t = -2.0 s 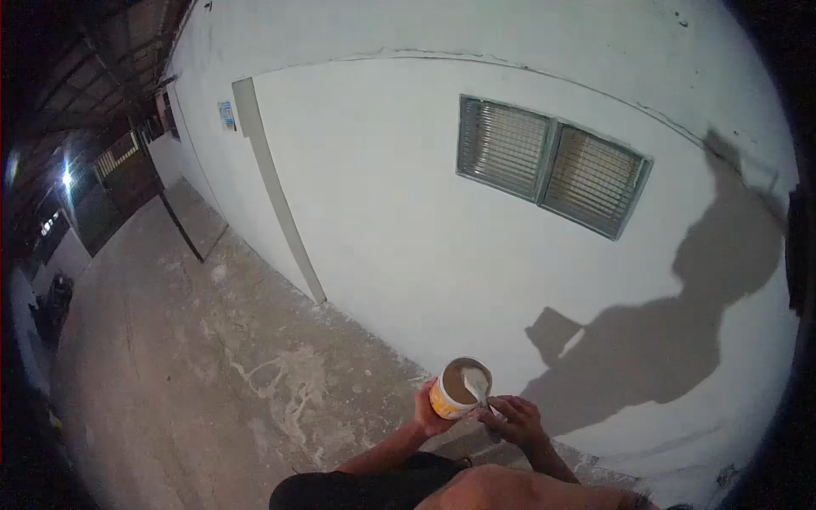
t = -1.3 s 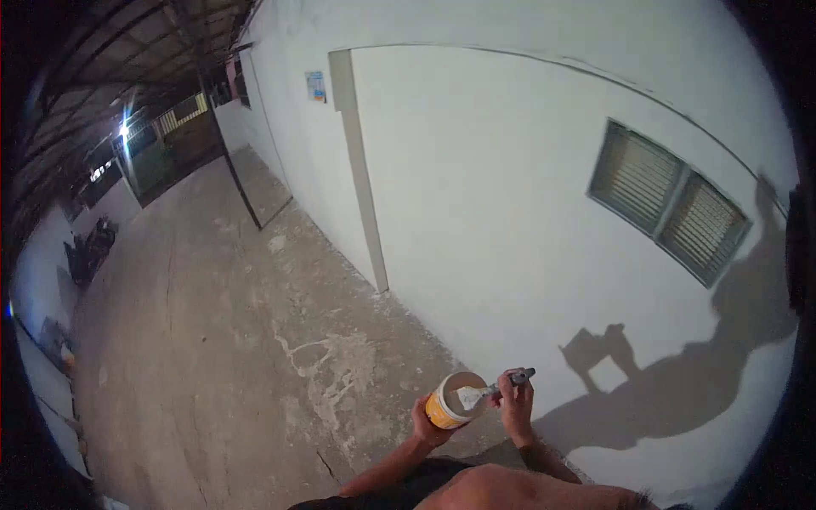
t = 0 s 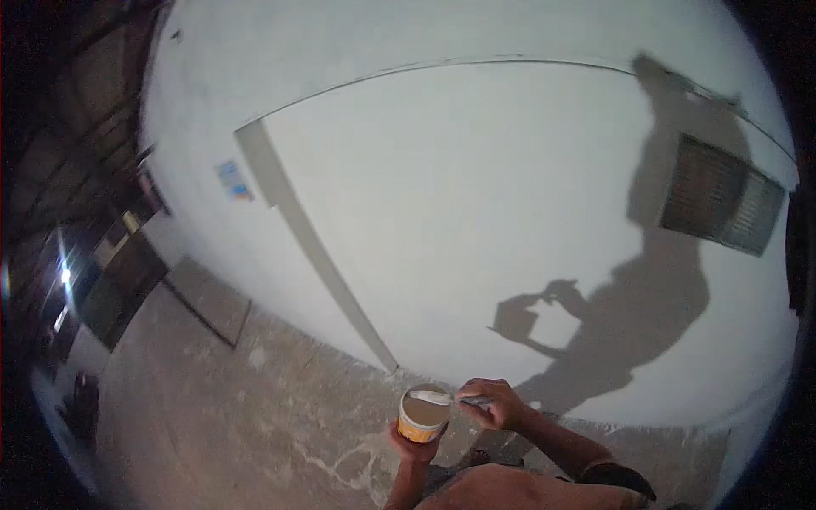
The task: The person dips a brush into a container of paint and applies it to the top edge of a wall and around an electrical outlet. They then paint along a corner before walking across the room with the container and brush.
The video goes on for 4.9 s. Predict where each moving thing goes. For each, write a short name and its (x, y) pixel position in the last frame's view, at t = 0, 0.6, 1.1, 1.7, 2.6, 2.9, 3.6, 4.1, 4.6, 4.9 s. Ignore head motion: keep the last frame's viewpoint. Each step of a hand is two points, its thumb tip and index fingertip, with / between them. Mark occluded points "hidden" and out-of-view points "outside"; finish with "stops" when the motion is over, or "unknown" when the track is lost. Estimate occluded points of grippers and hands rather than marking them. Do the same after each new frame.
paintbrush with gray handle: (454, 399) (492, 387) (613, 83) (609, 82) (637, 94) (647, 93) (714, 124) (703, 127) (725, 150) (725, 144)
left hand: (394, 421)/(418, 402) (409, 400)/(440, 393) (387, 401)/(416, 395) (384, 398)/(411, 390) (381, 401)/(410, 393) (384, 402)/(414, 394) (388, 406)/(419, 398) stops
right hand: (462, 404)/(460, 391) (498, 397)/(503, 389) (694, 94)/(682, 67) (667, 92)/(658, 68) (694, 106)/(684, 87) (698, 98)/(682, 79) (770, 159)/(756, 130) (756, 173)/(747, 135) (771, 200)/(761, 169) (761, 182)/(757, 157)

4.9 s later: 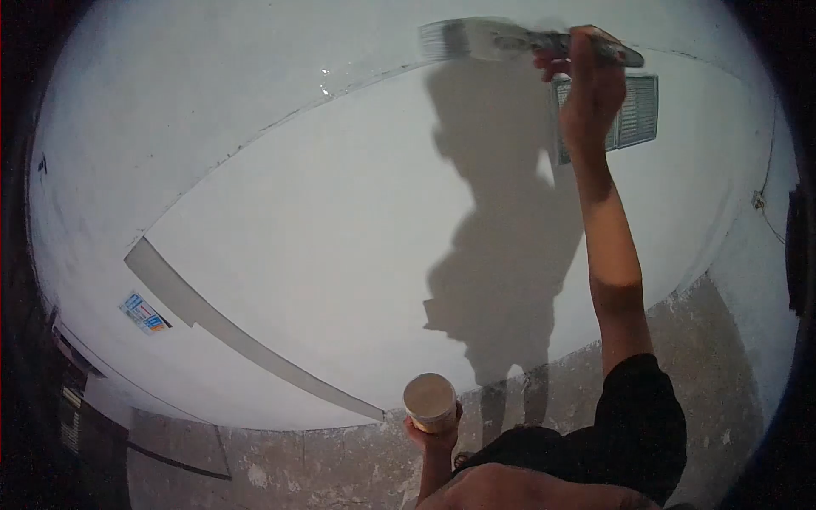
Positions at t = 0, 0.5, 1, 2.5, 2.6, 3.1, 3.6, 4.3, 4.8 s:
white paint tub with orange label: (430, 403) (431, 402) (430, 399) (423, 399) (423, 399) (418, 400) (414, 402) (406, 407) (404, 405)
paintbrush with gray handle: (530, 42) (534, 67) (528, 74) (356, 56) (341, 56) (331, 53) (333, 43) (299, 53) (313, 61)
left hand: (408, 418)/(423, 396) (408, 416)/(425, 395) (411, 413)/(426, 394) (396, 415)/(411, 393) (397, 414)/(413, 391) (393, 416)/(407, 392) (392, 418)/(406, 394) (384, 423)/(395, 400) (380, 421)/(394, 397)
right hand: (569, 47)/(561, 34) (573, 84)/(573, 61) (567, 93)/(578, 67) (380, 33)/(388, 24) (363, 33)/(372, 24) (348, 30)/(367, 29) (348, 27)/(354, 26) (319, 23)/(324, 20) (311, 66)/(325, 38)

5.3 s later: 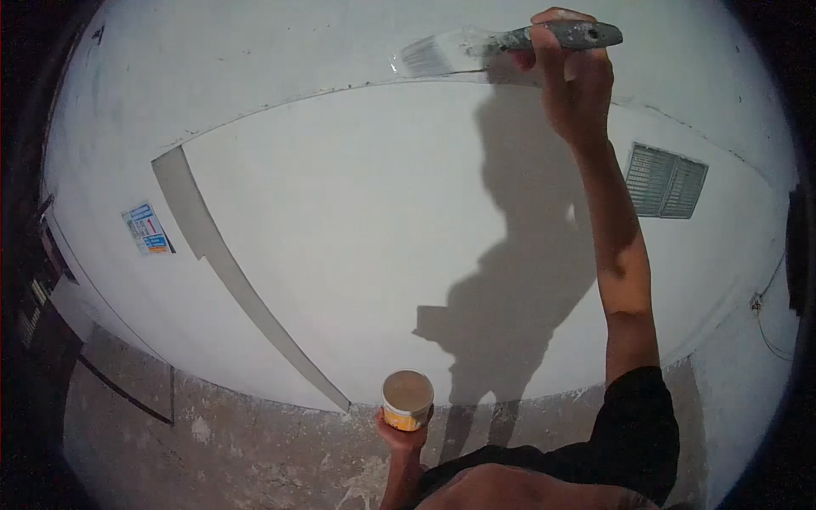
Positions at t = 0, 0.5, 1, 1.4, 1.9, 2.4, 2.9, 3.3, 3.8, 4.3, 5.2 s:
white paint tub with orange label: (407, 400) (408, 400) (409, 402) (410, 401) (408, 395) (371, 389) (372, 383) (368, 381) (363, 384) (352, 383) (350, 380)
paintbrush with gray handle: (507, 43) (541, 41) (558, 51) (548, 50) (465, 33) (403, 56) (391, 56) (383, 62) (297, 77) (281, 90) (281, 108)
left hand: (380, 409)/(398, 389) (382, 411)/(399, 390) (380, 411)/(399, 391) (383, 412)/(399, 392) (382, 404)/(400, 387) (342, 388)/(367, 378) (343, 385)/(367, 372) (341, 385)/(365, 372) (334, 389)/(359, 374) (323, 389)/(346, 373) (326, 384)/(350, 368)
right hand: (537, 37)/(533, 30) (583, 37)/(566, 29) (586, 49)/(578, 32) (582, 48)/(573, 37) (494, 23)/(491, 30) (424, 49)/(430, 32) (422, 49)/(429, 30) (407, 58)/(418, 34) (307, 70)/(313, 62) (291, 90)/(291, 69) (284, 129)/(277, 96)

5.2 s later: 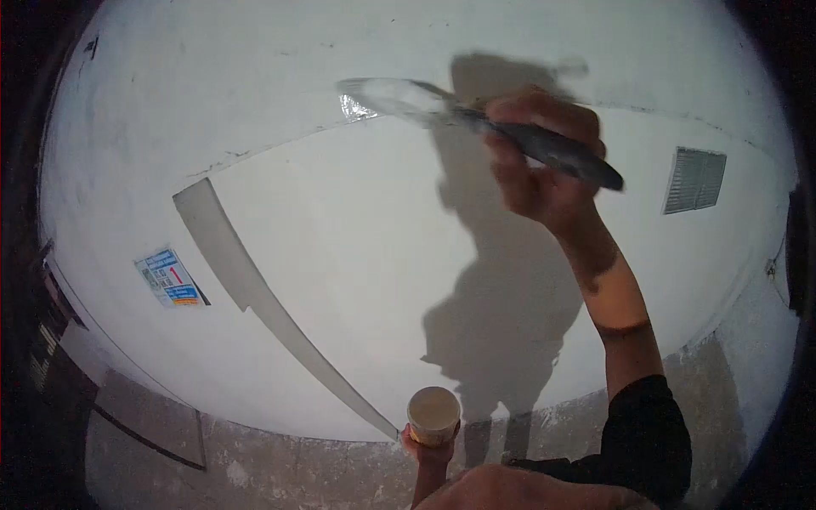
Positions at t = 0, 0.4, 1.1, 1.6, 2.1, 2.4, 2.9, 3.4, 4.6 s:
white paint tub with orange label: (433, 416) (436, 418) (439, 419) (424, 420) (383, 413) (383, 417) (375, 419) (377, 421) (358, 414)
paintbrush with gray handle: (478, 121) (503, 309) (450, 400) (442, 400) (387, 399) (391, 403) (398, 394) (390, 392) (300, 210)
left hand: (409, 425)/(430, 404) (406, 429)/(425, 412) (411, 427)/(425, 418) (397, 431)/(407, 421) (356, 415)/(376, 405) (357, 420)/(376, 408) (344, 424)/(366, 412) (346, 426)/(365, 413) (330, 421)/(350, 405)
right hand: (466, 149)/(491, 104) (529, 306)/(534, 297) (444, 402)/(446, 395) (445, 401)/(446, 391) (389, 403)/(392, 399) (391, 406)/(394, 401) (402, 391)/(403, 388) (397, 387)/(398, 382) (320, 199)/(321, 189)

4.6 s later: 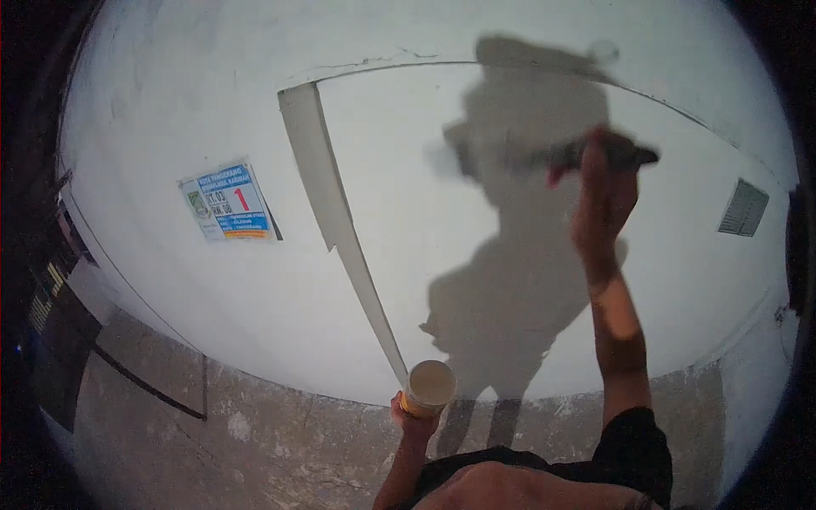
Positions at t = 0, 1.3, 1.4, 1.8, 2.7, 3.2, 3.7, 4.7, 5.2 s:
white paint tub with orange label: (428, 389) (424, 385) (424, 385) (426, 387) (428, 388) (430, 386) (434, 385) (409, 391) (402, 390)
paintbrush with gray handle: (542, 156) (528, 12) (530, 24) (536, 26) (559, 26) (554, 17) (610, 48) (420, 2) outside
left hand: (397, 395)/(420, 378) (393, 391)/(415, 377) (393, 392)/(415, 377) (394, 393)/(416, 378) (395, 394)/(418, 379) (397, 393)/(421, 378) (403, 390)/(426, 375) (377, 397)/(399, 380) (373, 397)/(393, 380)
right hand: (589, 155)/(576, 143) (588, 12)/(577, 11) (581, 25)/(569, 17) (585, 24)/(575, 24) (599, 25)/(585, 18) (610, 12)/(590, 18) (659, 52)/(650, 53) outside outside

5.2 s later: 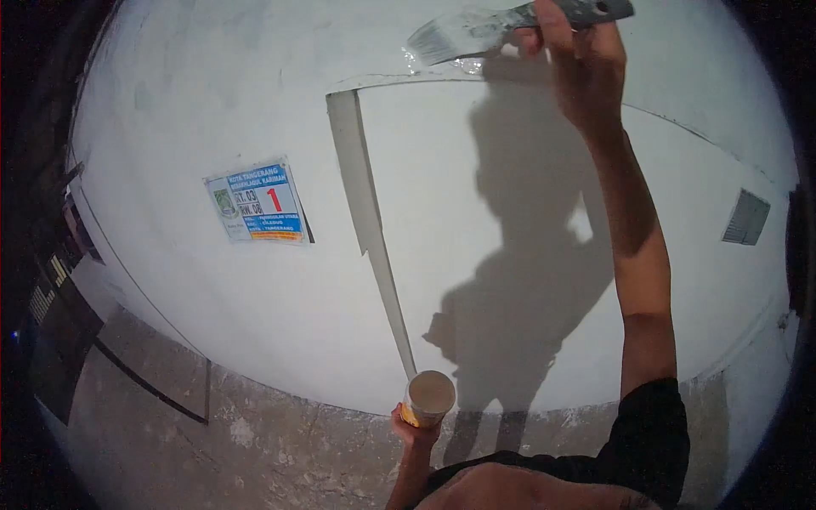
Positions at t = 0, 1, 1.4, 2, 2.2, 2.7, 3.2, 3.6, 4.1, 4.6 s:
paintbrush with gray handle: (519, 20) (519, 4) (513, 25) (520, 21) (503, 25) (538, 29) (540, 43) (549, 41) (475, 23) (454, 43)
right hand: (548, 25)/(541, 20) outside outside (548, 5)/(546, 5) (534, 6)/(537, 4) (578, 21)/(562, 22) (569, 45)/(563, 34) (564, 41)/(560, 21) (493, 29)/(497, 19) (471, 31)/(480, 19)

